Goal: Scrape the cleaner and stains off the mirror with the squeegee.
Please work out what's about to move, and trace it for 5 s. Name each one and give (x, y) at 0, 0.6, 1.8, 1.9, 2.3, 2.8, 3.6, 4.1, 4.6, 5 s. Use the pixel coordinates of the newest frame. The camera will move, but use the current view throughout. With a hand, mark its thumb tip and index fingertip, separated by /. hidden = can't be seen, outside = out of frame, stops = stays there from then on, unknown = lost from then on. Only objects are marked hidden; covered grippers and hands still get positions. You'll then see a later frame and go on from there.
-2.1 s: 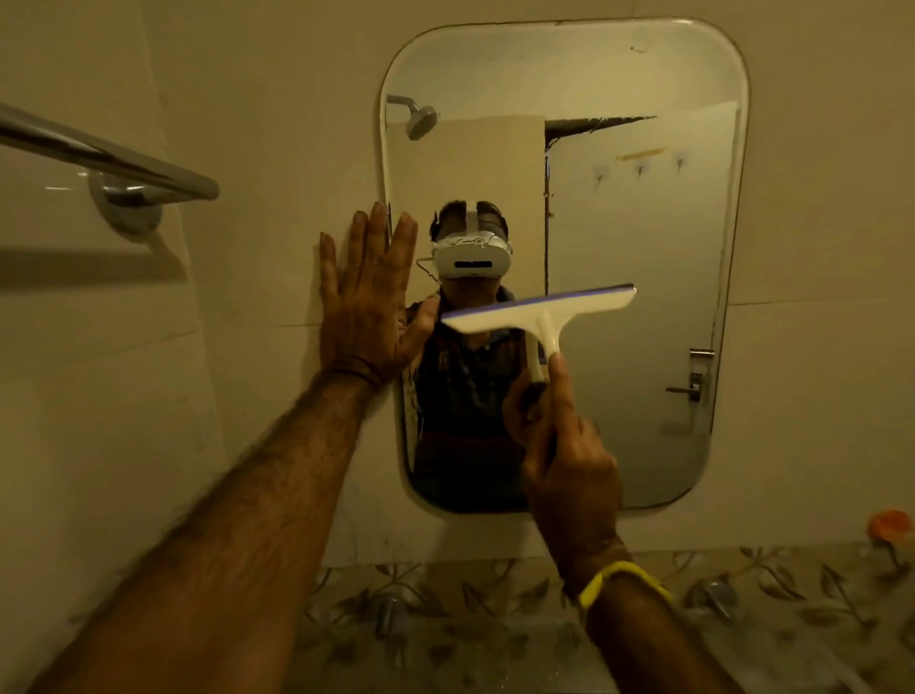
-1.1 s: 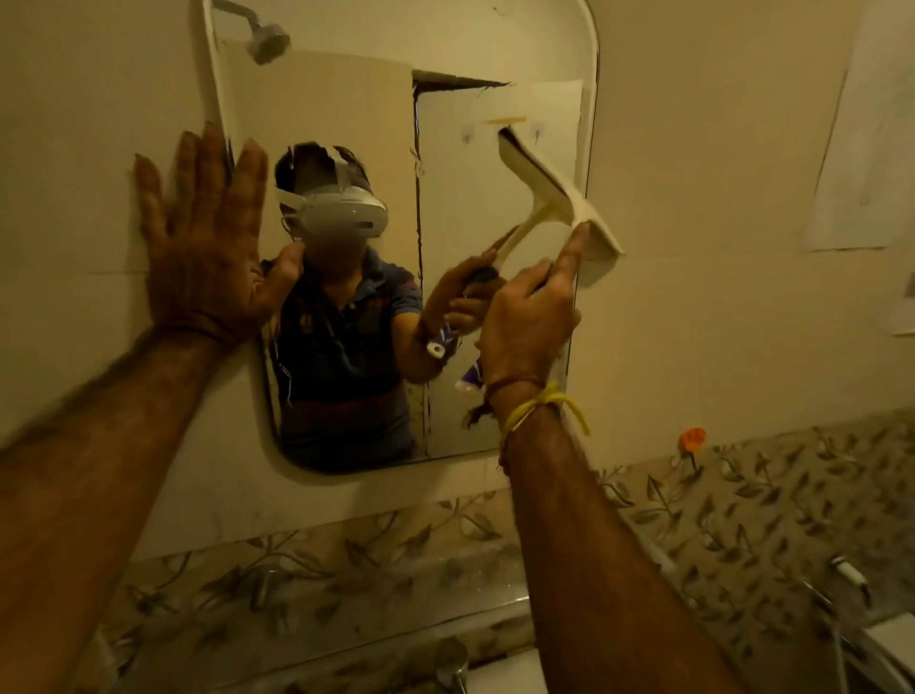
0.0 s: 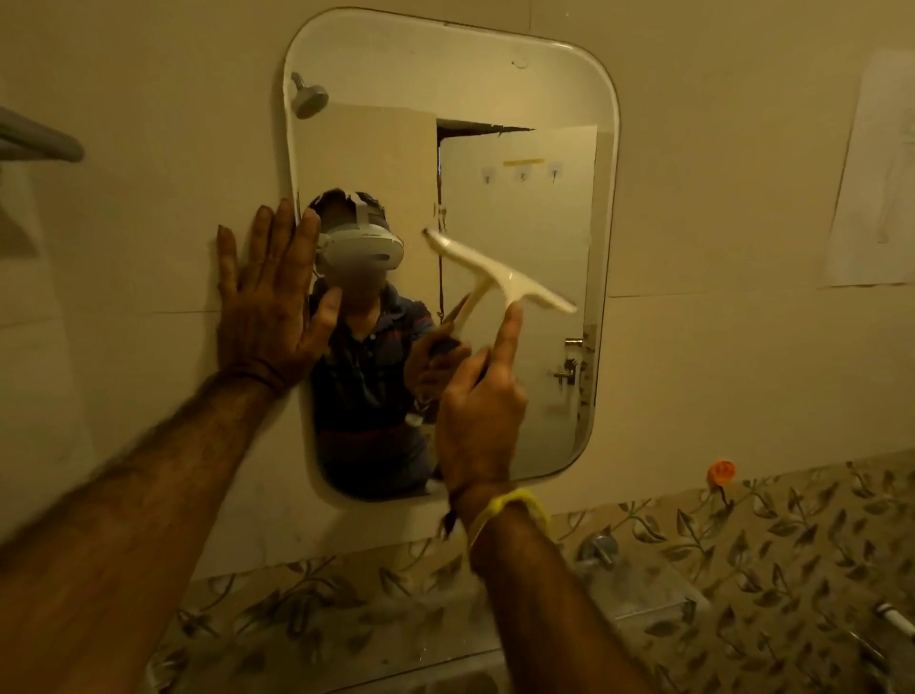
white squeegee with blue blade: (512, 289) (383, 316) (433, 399) (448, 399) (505, 400) (554, 355) (567, 364) (482, 332) (395, 453) (415, 467)
left hand: (332, 283)/(302, 210) (309, 299)/(258, 230) (349, 338)/(295, 275) (361, 342)/(303, 284) (378, 337)/(310, 282) (401, 366)/(324, 305) (392, 375)/(322, 306) (367, 369)/(322, 310) (319, 392)/(285, 343) (332, 405)/(286, 355)
right hand: (478, 349)/(526, 306) (406, 400)/(401, 340) (482, 461)/(459, 417) (489, 456)/(468, 414) (537, 466)/(529, 417) (549, 417)/(573, 372) (529, 407)/(573, 382) (460, 404)/(494, 353) (443, 526)/(418, 466) (487, 531)/(443, 478)

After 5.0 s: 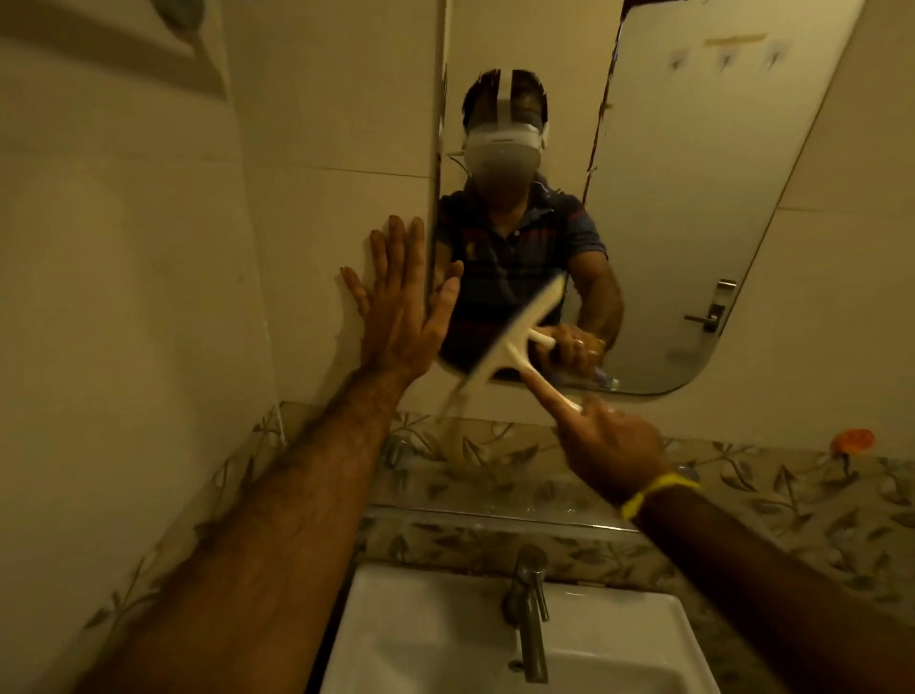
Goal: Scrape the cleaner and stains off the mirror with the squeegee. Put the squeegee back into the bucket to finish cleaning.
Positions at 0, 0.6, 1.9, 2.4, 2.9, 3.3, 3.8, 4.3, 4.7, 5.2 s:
white squeegee with blue blade: (513, 352) (523, 311) (634, 359) (514, 372) (605, 186) (610, 206) (601, 117) (557, 354) (591, 425) (799, 577)
left hand: (447, 278)/(413, 225) (475, 287)/(431, 236) (499, 287)/(458, 219) (461, 278)/(437, 221) (455, 212)/(418, 156) (476, 178)/(440, 110) (472, 193)/(442, 122) (461, 306)/(434, 246) (502, 388)/(474, 325) (666, 610)/(643, 535)
right hand: (570, 425)/(539, 366) (566, 384)/(539, 330) (595, 392)/(643, 372) (481, 412)/(524, 379) (581, 263)/(620, 205) (573, 287)/(611, 224) (571, 207)/(610, 144) (543, 419)/(574, 362) (590, 467)/(605, 418) (796, 630)/(797, 640)

